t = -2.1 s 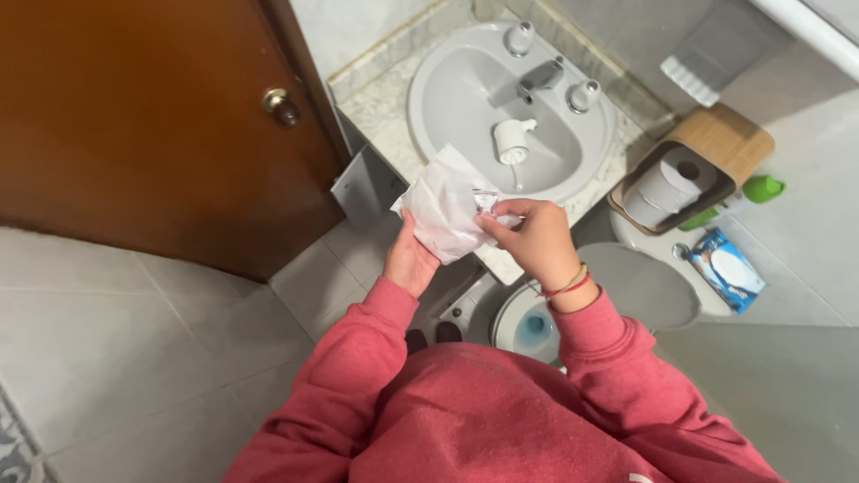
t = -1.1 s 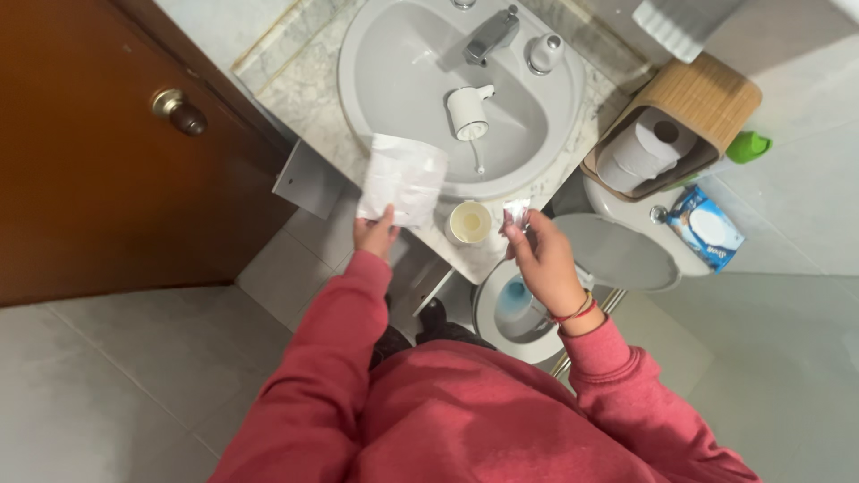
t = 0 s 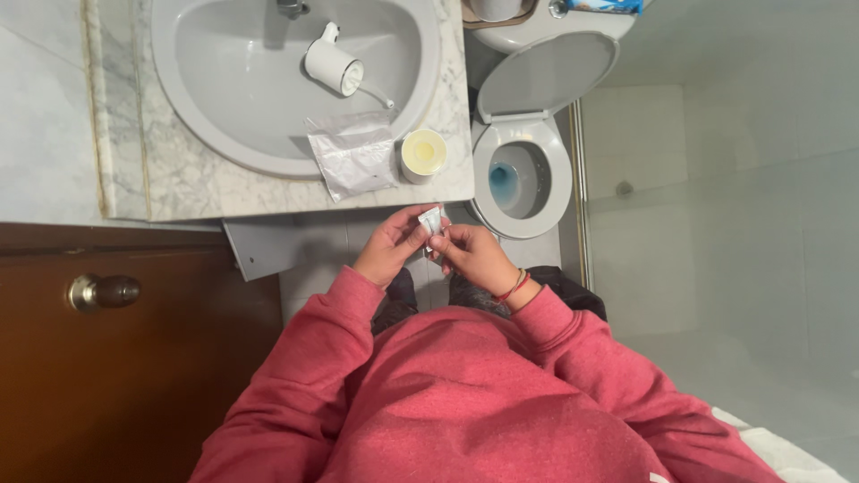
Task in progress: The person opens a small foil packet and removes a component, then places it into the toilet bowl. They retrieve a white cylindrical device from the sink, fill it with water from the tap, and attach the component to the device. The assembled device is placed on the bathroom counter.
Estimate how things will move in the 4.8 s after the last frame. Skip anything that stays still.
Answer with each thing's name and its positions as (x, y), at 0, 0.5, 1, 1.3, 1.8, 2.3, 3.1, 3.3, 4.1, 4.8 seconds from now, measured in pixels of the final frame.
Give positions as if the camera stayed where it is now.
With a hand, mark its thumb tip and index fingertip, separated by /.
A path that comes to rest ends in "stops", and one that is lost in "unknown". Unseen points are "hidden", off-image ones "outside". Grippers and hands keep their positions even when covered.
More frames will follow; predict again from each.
small foil packet: (431, 221) (456, 208) (488, 191) (504, 194) (515, 191) (522, 191) (558, 193) (558, 197) (547, 188) (543, 183)
left hand: (422, 230)/(433, 212) (457, 218)/(456, 189) (484, 201)/(483, 185) (494, 198)/(497, 183) (505, 206)/(510, 188) (515, 198)/(517, 187) (552, 195)/(552, 189) (553, 190)/(554, 185) (547, 197)/(544, 188) (538, 186)/(538, 183)
right hand: (434, 240)/(435, 252) (463, 216)/(468, 192) (488, 203)/(495, 191) (506, 196)/(510, 188) (513, 197)/(515, 189) (521, 196)/(522, 190) (561, 200)/(557, 196) (571, 196)/(559, 198) (559, 191)/(552, 197) (559, 189)/(557, 194)

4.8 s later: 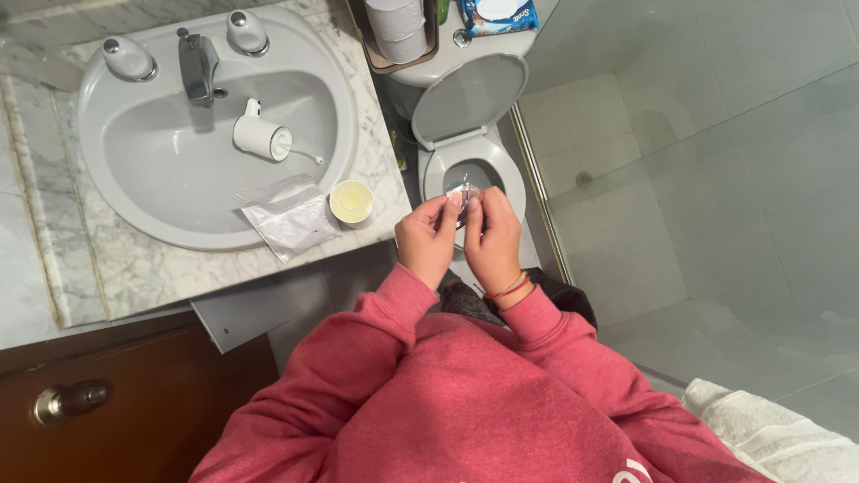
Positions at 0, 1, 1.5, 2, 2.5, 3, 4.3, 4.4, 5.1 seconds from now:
small foil packet: (460, 196) (462, 192) (462, 190) (460, 191) (466, 197) (469, 203) (474, 206) (476, 206) (491, 194)
left hand: (457, 199)/(460, 195) (459, 209)/(461, 203) (459, 207)/(462, 203) (461, 203)/(461, 199) (464, 199)/(464, 193) (466, 202)/(469, 194) (468, 213)/(471, 197) (468, 213)/(471, 197) (484, 199)/(488, 187)
right hand: (472, 199)/(473, 203) (467, 202)/(477, 208) (473, 198)/(476, 206) (473, 202)/(479, 208) (480, 197)/(481, 207) (483, 190)/(486, 201) (484, 209)/(487, 199) (477, 215)/(485, 200) (506, 193)/(501, 185)

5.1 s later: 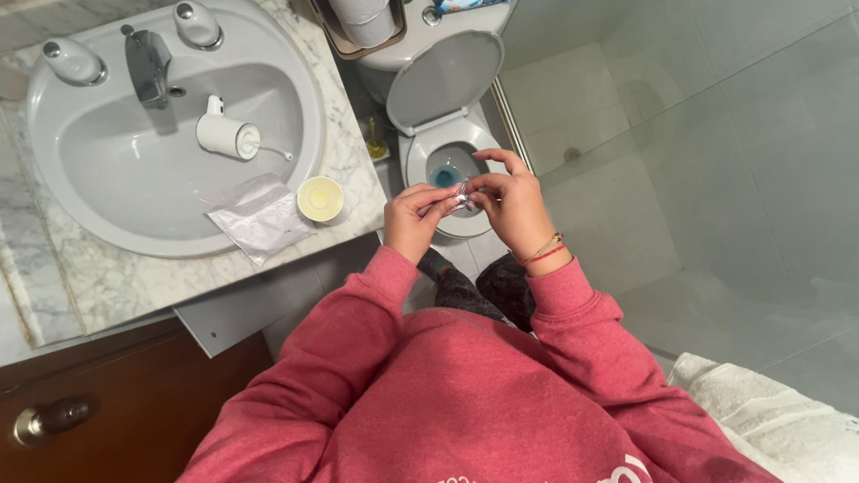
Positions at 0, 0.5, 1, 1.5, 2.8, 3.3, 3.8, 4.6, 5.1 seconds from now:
small foil packet: (460, 196) (475, 178) (468, 165) (449, 160) (428, 128) (478, 113) (518, 100) (494, 198) (486, 138)
small blue tablet: hidden hidden (509, 154) (516, 154) (496, 124) (548, 43) (560, 58) (522, 122) (521, 97)
gray toilet seat lid: (444, 79) (444, 79) (444, 79) (444, 79) (444, 79) (494, 43) (506, 70) (487, 127) (502, 66)
left hand: (454, 201)/(457, 188) (472, 182)/(474, 167) (470, 166)/(466, 157) (448, 163)/(448, 163) (413, 116)/(436, 130) (509, 10)/outside (523, 93)/(515, 88) (504, 191)/(500, 194) (492, 128)/(487, 134)
right hand: (476, 194)/(470, 187) (487, 177)/(488, 170) (515, 156)/(518, 152) (521, 157)/(520, 159) (501, 126)/(498, 130) (554, 44)/(547, 49) (567, 54)/(556, 66) (525, 121)/(524, 125) (525, 95)/(522, 100)

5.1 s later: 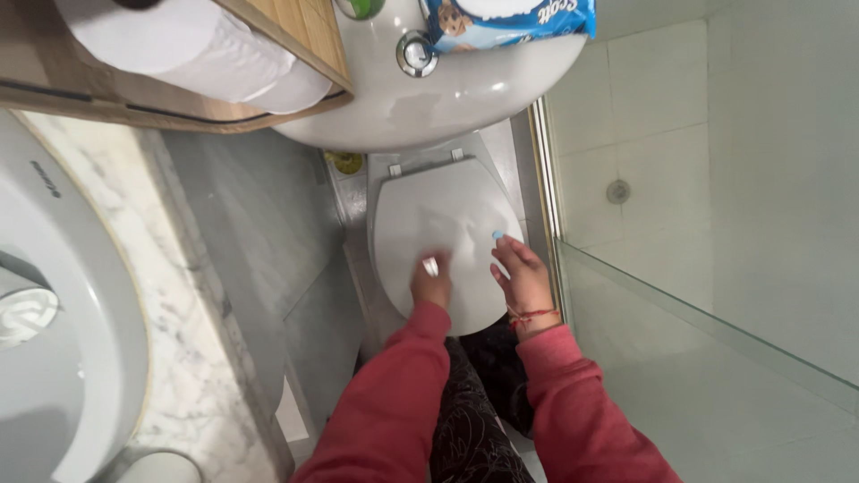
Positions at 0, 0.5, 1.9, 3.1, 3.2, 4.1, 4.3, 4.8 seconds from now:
small foil packet: (431, 267) (383, 171) (388, 167) (385, 163) (384, 163) (386, 162) (381, 166) (444, 339)
small blue tablet: (498, 236) (465, 176) hidden hidden hidden hidden hidden hidden
left hand: (444, 253)/(437, 254) (400, 137)/(415, 146) (407, 129)/(410, 145) (403, 122)/(407, 141) (402, 123)/(408, 140) (404, 128)/(410, 143) (397, 129)/(404, 146) (431, 333)/(446, 309)
right hand: (504, 242)/(501, 237) (471, 183)/(468, 181) (470, 135)/(470, 135) (458, 156)/(465, 132) (464, 156)/(467, 134) (468, 191)/(471, 177) (480, 204)/(471, 189) (443, 368)/(457, 339)

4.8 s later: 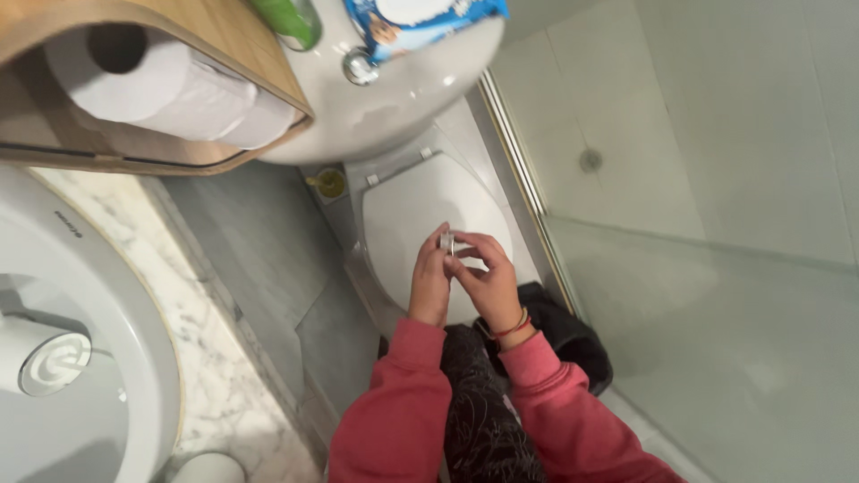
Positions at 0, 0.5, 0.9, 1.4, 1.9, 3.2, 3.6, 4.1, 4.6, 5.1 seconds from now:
small foil packet: (447, 244) (515, 419) (656, 423) (690, 374) hidden hidden hidden hidden hidden hidden
left hand: (436, 243)/(447, 227) (512, 421)/(510, 403) (613, 456)/(608, 436) (670, 432)/(666, 419) outside outside outside outside outside outside
right hand: (448, 262)/(454, 237) (522, 426)/(524, 415) (663, 437)/(657, 427) (699, 394)/(694, 388) (667, 481)/(666, 461) outside outside outside outside outside

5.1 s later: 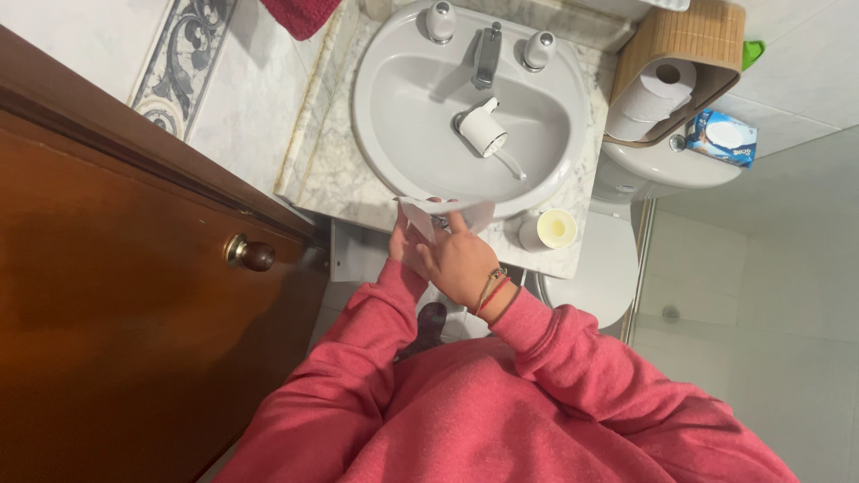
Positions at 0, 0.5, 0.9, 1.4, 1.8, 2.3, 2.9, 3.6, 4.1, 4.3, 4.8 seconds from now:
white translucent plastic bag: (440, 223) (444, 221) (394, 207) (327, 251) (333, 288) (353, 358) (351, 295) (347, 306) (343, 314) (343, 314) hidden
small foil packet: (440, 221) (442, 214) (467, 199) (421, 216) (409, 218) (382, 204) stops
gray cabinet door with knob: (346, 252) (346, 252) (346, 252) (346, 252) (346, 252) (346, 252) (346, 252) (346, 252) (355, 273) (358, 259) (370, 210)
left hand: (399, 203)/(435, 200) (397, 208)/(429, 200) (366, 221)/(387, 206) (329, 268)/(338, 254) (347, 299)/(351, 282) (383, 347)/(383, 343) (390, 364)/(387, 362) (376, 363)/(370, 362) (350, 324)/(326, 331) (359, 310)/(339, 304) (398, 242)/(377, 229)
right hand: (420, 250)/(432, 241) (435, 240)/(437, 234) (482, 218)/(480, 215) (426, 227)/(423, 229) (395, 256)/(398, 240) (387, 332)/(393, 324) (384, 277)/(392, 267) (392, 271)/(392, 258) (413, 314)/(410, 303) (424, 316)/(418, 307) (481, 289)/(484, 283)

